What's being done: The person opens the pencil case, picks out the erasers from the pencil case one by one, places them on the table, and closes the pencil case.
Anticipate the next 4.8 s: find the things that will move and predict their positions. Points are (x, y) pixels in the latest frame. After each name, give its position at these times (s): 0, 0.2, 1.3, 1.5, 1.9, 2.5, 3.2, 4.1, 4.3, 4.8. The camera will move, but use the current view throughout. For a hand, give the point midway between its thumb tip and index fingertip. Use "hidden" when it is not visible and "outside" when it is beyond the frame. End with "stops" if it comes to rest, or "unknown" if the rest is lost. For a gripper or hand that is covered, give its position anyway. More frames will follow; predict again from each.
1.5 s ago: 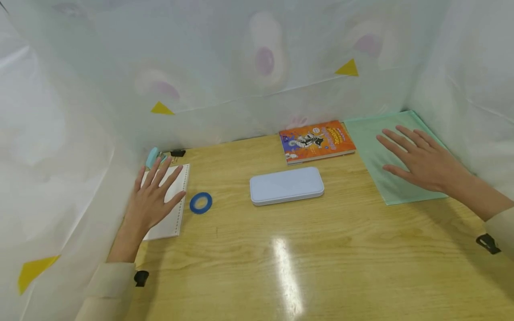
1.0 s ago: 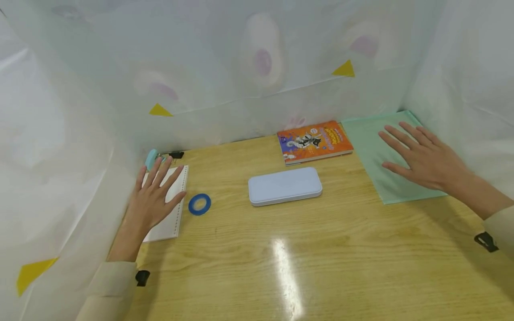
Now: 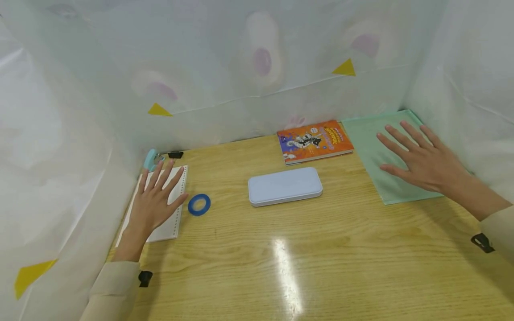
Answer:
pale blue pencil case: (285, 186) (285, 186) (285, 186) (285, 186) (283, 186) (282, 186) (277, 177) (273, 174) (273, 174) (277, 180)
left hand: (186, 182) (185, 183) (236, 174) (258, 177) (280, 191) (278, 189) (275, 174) (273, 170) (273, 170) (276, 177)
right hand: (386, 155) (386, 155) (325, 162) (306, 169) (288, 191) (287, 190) (283, 176) (282, 171) (282, 171) (284, 180)

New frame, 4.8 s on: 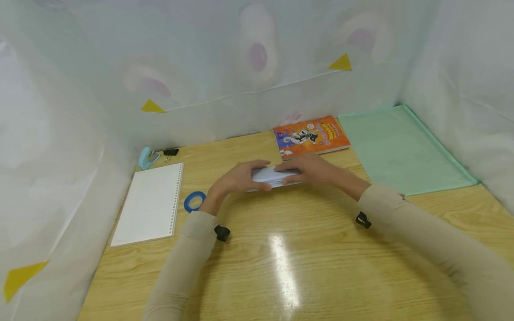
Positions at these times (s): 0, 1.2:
left hand: (273, 174) (247, 184)
right hand: (281, 176) (310, 164)

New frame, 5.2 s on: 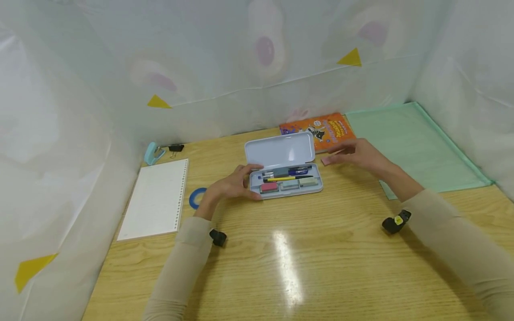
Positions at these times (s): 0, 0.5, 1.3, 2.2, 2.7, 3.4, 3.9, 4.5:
dark blue-grey eraser: (280, 171) (280, 171) (281, 173) (284, 174) (312, 158) (345, 151) (347, 154) (348, 154)
right hand: (331, 155) (297, 166) (287, 172) (290, 174) (317, 158) (351, 147) (355, 150) (343, 157)

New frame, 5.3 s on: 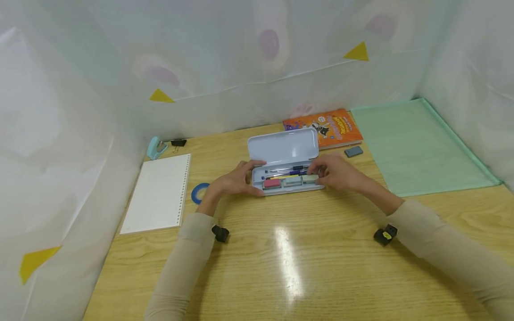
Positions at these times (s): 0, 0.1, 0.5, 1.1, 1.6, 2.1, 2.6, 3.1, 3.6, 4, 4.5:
pale green eraser: (310, 178) (310, 178) (314, 170) (336, 158) (338, 163) stops
right hand: (315, 179) (315, 179) (320, 171) (341, 157) (342, 161) (344, 161) (349, 155) (332, 166) (321, 179) (319, 181) (318, 182)

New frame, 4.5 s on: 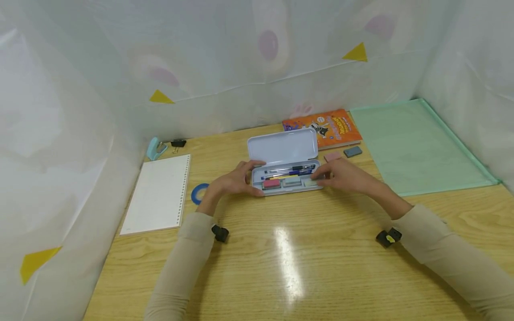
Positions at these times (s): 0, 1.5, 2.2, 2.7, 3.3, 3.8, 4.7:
pale cream-green eraser: (310, 182) (347, 153) (356, 158) stops
right hand: (317, 182) (350, 152) (361, 155) (367, 153) (328, 167) (301, 178) (298, 175)

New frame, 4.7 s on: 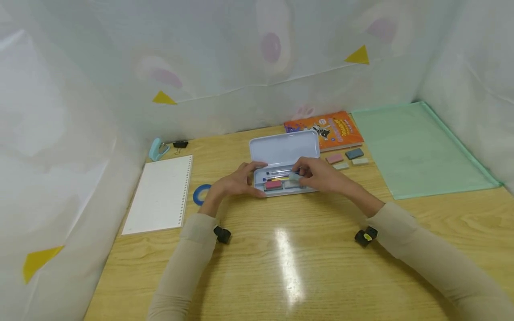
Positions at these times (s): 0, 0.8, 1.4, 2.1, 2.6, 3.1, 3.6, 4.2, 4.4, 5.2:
light blue eraser: (296, 177) (333, 165) (344, 173) (347, 174) (347, 174) (347, 174) (347, 174) (347, 174) (347, 174) hidden
white eraser: (292, 185) (292, 185) (292, 185) (292, 185) (292, 185) (292, 185) (290, 184) (288, 186) (289, 186) (312, 173)
right hand: (299, 177) (336, 163) (348, 169) (354, 160) (312, 176) (298, 184) (296, 186) (294, 185) (294, 185) (316, 170)

